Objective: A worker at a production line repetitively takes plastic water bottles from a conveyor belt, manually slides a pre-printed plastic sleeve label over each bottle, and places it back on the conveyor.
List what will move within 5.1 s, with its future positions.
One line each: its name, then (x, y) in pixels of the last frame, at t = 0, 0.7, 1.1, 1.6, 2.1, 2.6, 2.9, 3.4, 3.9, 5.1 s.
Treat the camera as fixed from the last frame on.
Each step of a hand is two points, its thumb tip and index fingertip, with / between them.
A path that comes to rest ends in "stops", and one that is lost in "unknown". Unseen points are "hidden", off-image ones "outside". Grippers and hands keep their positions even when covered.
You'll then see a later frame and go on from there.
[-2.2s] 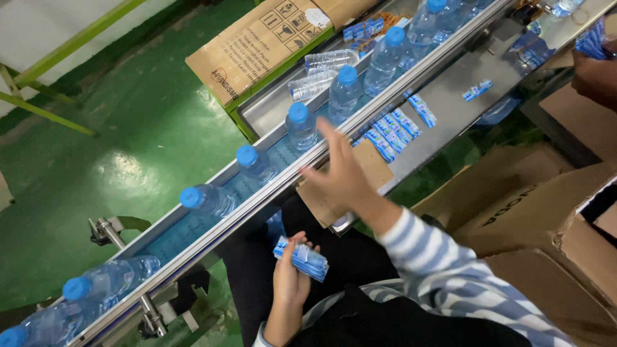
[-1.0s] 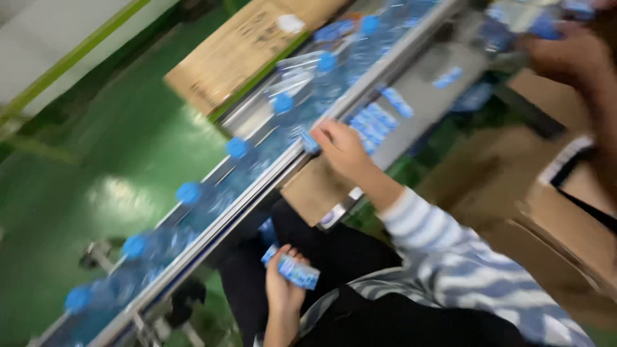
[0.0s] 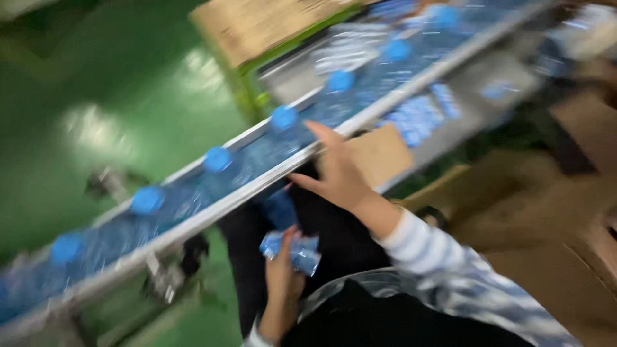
stack of blue sleeve labels: (291, 253) (306, 231) (306, 231) (308, 231) (300, 232) (312, 234) (310, 230) (310, 231) (302, 239) (296, 238)
blue sleeve label: hidden (383, 78) (310, 123) hidden hidden hidden hidden hidden hidden hidden
blue sleeve label: hidden hidden hidden hidden hidden (380, 112) (344, 88) (306, 99) (253, 151) hidden
left hand: (294, 233)/(292, 227) (300, 213)/(310, 210) (301, 211)/(307, 207) (301, 213)/(310, 205) (291, 214)/(297, 210) (302, 217)/(311, 208) (298, 212)/(306, 206) (299, 212)/(307, 207) (292, 219)/(299, 213) (282, 223)/(292, 216)
right hand: (293, 174)/(308, 126) (388, 81)/(390, 95) (304, 141)/(326, 79) (358, 166)/(356, 169) (294, 154)/(324, 97) (398, 108)/(393, 117) (330, 104)/(357, 71) (292, 117)/(303, 90) (241, 157)/(249, 114) (260, 154)/(273, 103)

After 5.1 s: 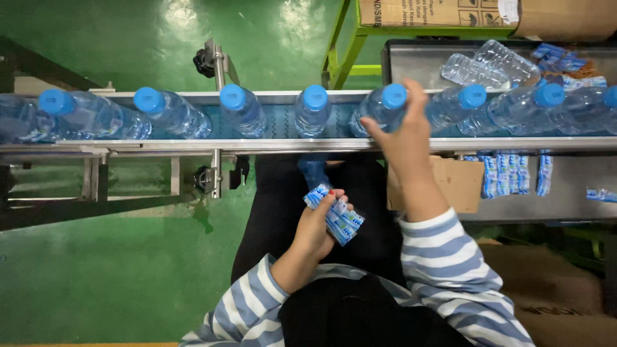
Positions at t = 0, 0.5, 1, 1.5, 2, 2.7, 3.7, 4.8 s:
stack of blue sleeve labels: (335, 213) (327, 208) (325, 210) (326, 212) (333, 217) (319, 205) (302, 204) (314, 212)
blue sleeve label: hidden (362, 190) (349, 115) hidden hidden hidden hidden hidden
left hand: (332, 192)/(341, 192) (329, 184)/(336, 185) (325, 190)/(335, 187) (334, 193)/(332, 195) (342, 193)/(343, 199) (328, 190)/(324, 190) (308, 188)/(309, 183) (314, 193)/(325, 191)
right hand: (360, 121)/(407, 80) (372, 191)/(370, 189) (336, 120)/(378, 76) (343, 211)/(344, 207) (402, 93)/(409, 96) (331, 212)/(337, 206) (303, 202)/(318, 185) (313, 127)/(344, 82)

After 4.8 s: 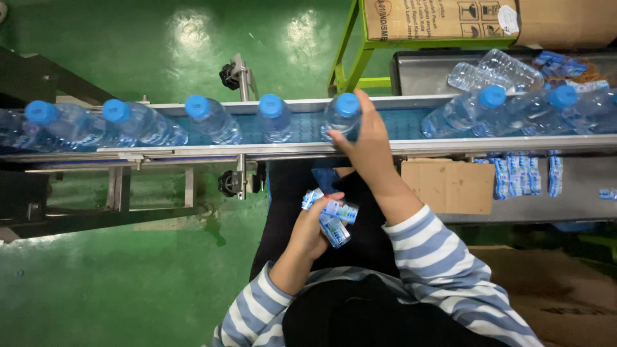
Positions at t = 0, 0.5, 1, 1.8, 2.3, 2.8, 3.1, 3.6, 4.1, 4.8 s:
stack of blue sleeve labels: (330, 216) (318, 216) (333, 216) (318, 211) (339, 219) (327, 215) (312, 214) (326, 221) (325, 216) (337, 214)
blue sleeve label: hidden hidden hidden hidden (420, 162) (397, 117) hidden hidden hidden hidden
blue sleeve label: hidden hidden hidden hidden hidden hidden hidden (419, 156) (346, 122) hidden
left hand: (330, 197)/(340, 195) (322, 193)/(325, 196) (334, 196)/(344, 193) (325, 196)/(326, 194) (346, 200)/(352, 204) (340, 201)/(343, 194) (322, 201)/(323, 198) (331, 203)/(339, 200) (326, 197)/(334, 194) (339, 194)/(347, 192)
right hand: (330, 132)/(359, 90) (298, 159)/(324, 107) (471, 128)/(465, 138) (345, 216)/(348, 204) (427, 157)/(423, 161) (380, 124)/(419, 91) (348, 208)/(350, 199) (442, 158)/(441, 152) (331, 126)/(360, 87) (431, 110)/(432, 120)

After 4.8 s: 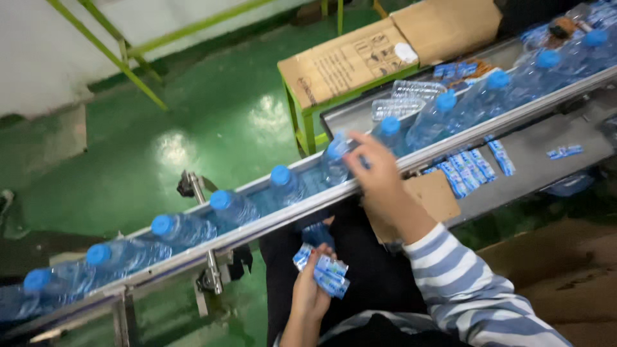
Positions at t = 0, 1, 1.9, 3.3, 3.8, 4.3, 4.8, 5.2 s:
stack of blue sleeve labels: (322, 270) (319, 274) (318, 273) (287, 284) (316, 274) (314, 271) (342, 267) (356, 258)
blue sleeve label: hidden hidden hidden hidden (373, 188) (534, 115) (548, 97) (555, 127)
left hand: (316, 251)/(323, 246) (315, 257)/(319, 256) (317, 254)/(321, 253) (286, 265)/(285, 273) (310, 255)/(321, 249) (311, 251)/(316, 251) (340, 252)/(342, 250) (361, 253)/(363, 257)
right hand: (347, 156)/(352, 163) (357, 213)/(353, 219) (341, 252)/(338, 249) (254, 224)/(262, 171) (388, 180)/(386, 184) (556, 109)/(547, 115) (565, 95)/(558, 106) (581, 131)/(567, 140)

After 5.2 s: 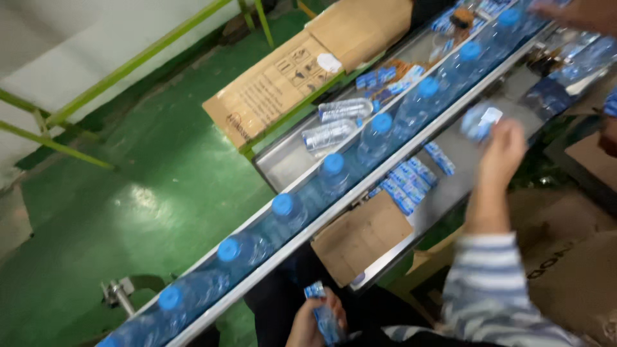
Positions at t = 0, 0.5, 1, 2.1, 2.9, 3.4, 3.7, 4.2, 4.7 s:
stack of blue sleeve labels: (322, 310) (318, 327) outside outside outside outside outside outside outside
blue sleeve label: (481, 121) (409, 213) (386, 214) (378, 243) (359, 255) (398, 174) (469, 69) hidden hidden
left hand: (326, 303)/(330, 306) (320, 311)/(323, 319) (304, 325)/(315, 339) (307, 344)/outside (301, 323)/(307, 324) (305, 330)/(314, 330) (302, 336)/(309, 338) (309, 336)/(319, 342) outside
right hand: (505, 122)/(496, 133) (422, 212)/(418, 218) (392, 219)/(392, 216) (388, 239)/(390, 250) (367, 253)/(370, 257) (414, 170)/(416, 180) (479, 70)/(470, 75) (368, 148)/(401, 105) (267, 249)/(262, 202)

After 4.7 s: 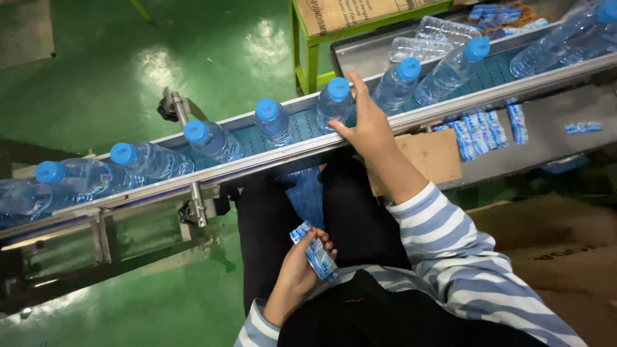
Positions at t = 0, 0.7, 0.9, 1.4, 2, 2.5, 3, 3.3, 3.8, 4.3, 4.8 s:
stack of blue sleeve labels: (314, 251) (313, 240) (315, 241) (317, 239) (316, 236) (312, 233) (329, 235) (326, 236) (325, 237) (324, 235) (319, 235)
blue sleeve label: hidden hidden hidden (440, 119) (404, 90) hidden hidden hidden hidden hidden hidden
blue sleeve label: hidden hidden hidden hidden hidden hidden (412, 146) (424, 87) hidden hidden hidden
left hand: (315, 230)/(320, 237) (317, 223)/(318, 219) (315, 226)/(317, 222) (309, 222)/(319, 216) (310, 219)/(318, 216) (316, 216)/(313, 210) (325, 216)/(334, 211) (322, 215)/(333, 212) (321, 219)/(327, 214) (326, 218)/(327, 212) (304, 210)/(319, 210)
right hand: (330, 125)/(352, 72) (329, 244)/(330, 237) (331, 242)/(330, 229) (461, 126)/(456, 125) (391, 98)/(418, 79) (344, 215)/(347, 201) (433, 146)/(428, 147) (412, 86)/(428, 89) (363, 123)/(399, 70) (342, 235)/(336, 210) (385, 167)/(382, 171)

